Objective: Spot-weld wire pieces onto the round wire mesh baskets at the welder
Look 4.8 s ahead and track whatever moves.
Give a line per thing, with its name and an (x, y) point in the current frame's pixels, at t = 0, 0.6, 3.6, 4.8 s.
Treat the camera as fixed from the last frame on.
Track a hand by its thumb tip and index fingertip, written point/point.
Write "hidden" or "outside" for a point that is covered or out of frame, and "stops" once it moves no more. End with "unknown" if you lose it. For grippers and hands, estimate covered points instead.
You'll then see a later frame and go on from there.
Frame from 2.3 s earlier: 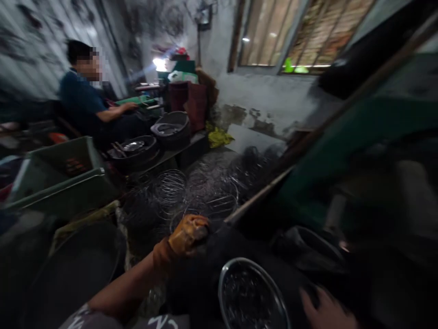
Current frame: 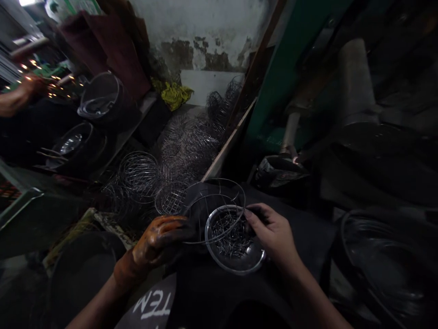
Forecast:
round wire mesh basket: (213, 211) (216, 213) (205, 202) (200, 197)
left hand: (178, 244)/(194, 236) (187, 249)/(202, 241) (172, 221)/(176, 181) (174, 215)/(178, 178)
right hand: (245, 210)/(243, 212) (250, 211)/(247, 214) (251, 219)/(246, 196) (238, 195)/(225, 177)

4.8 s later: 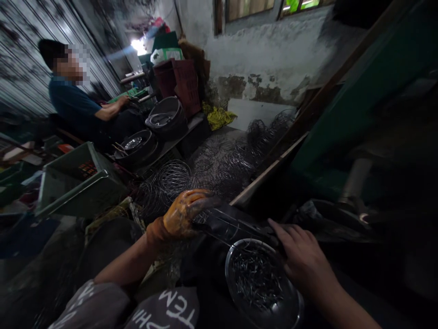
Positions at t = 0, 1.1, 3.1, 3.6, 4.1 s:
round wire mesh basket: (236, 228) (235, 232) (245, 233) (237, 239) (242, 248)
left hand: (209, 240)/(218, 202) (205, 242)/(215, 207) (221, 249)/(226, 229) (210, 254)/(212, 237) (208, 253)/(213, 243)
right hand: (280, 241)/(268, 216) (285, 260)/(269, 229) unknown

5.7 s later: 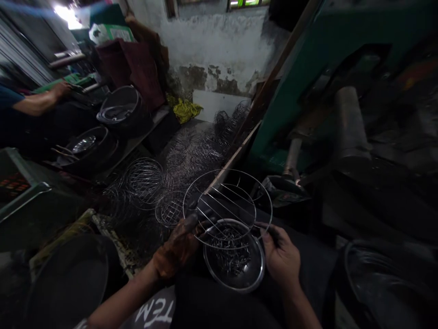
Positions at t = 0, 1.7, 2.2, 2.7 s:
round wire mesh basket: (227, 208) (280, 198) (276, 196) (272, 186)
left hand: (197, 241)/(205, 232) (248, 196)/(257, 188) unknown
right hand: (262, 231)/(259, 227) (291, 198)/(291, 201) (309, 188)/(308, 194) (306, 180)/(299, 184)

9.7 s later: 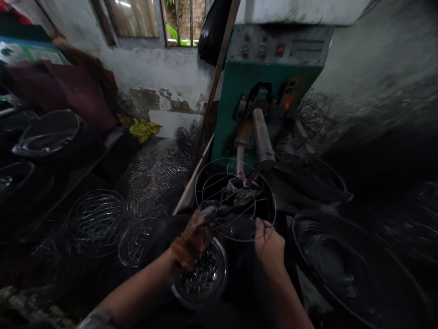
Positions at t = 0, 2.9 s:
round wire mesh basket: (235, 199) (226, 178)
right hand: (257, 217)/(252, 225) (253, 187)/(252, 188)

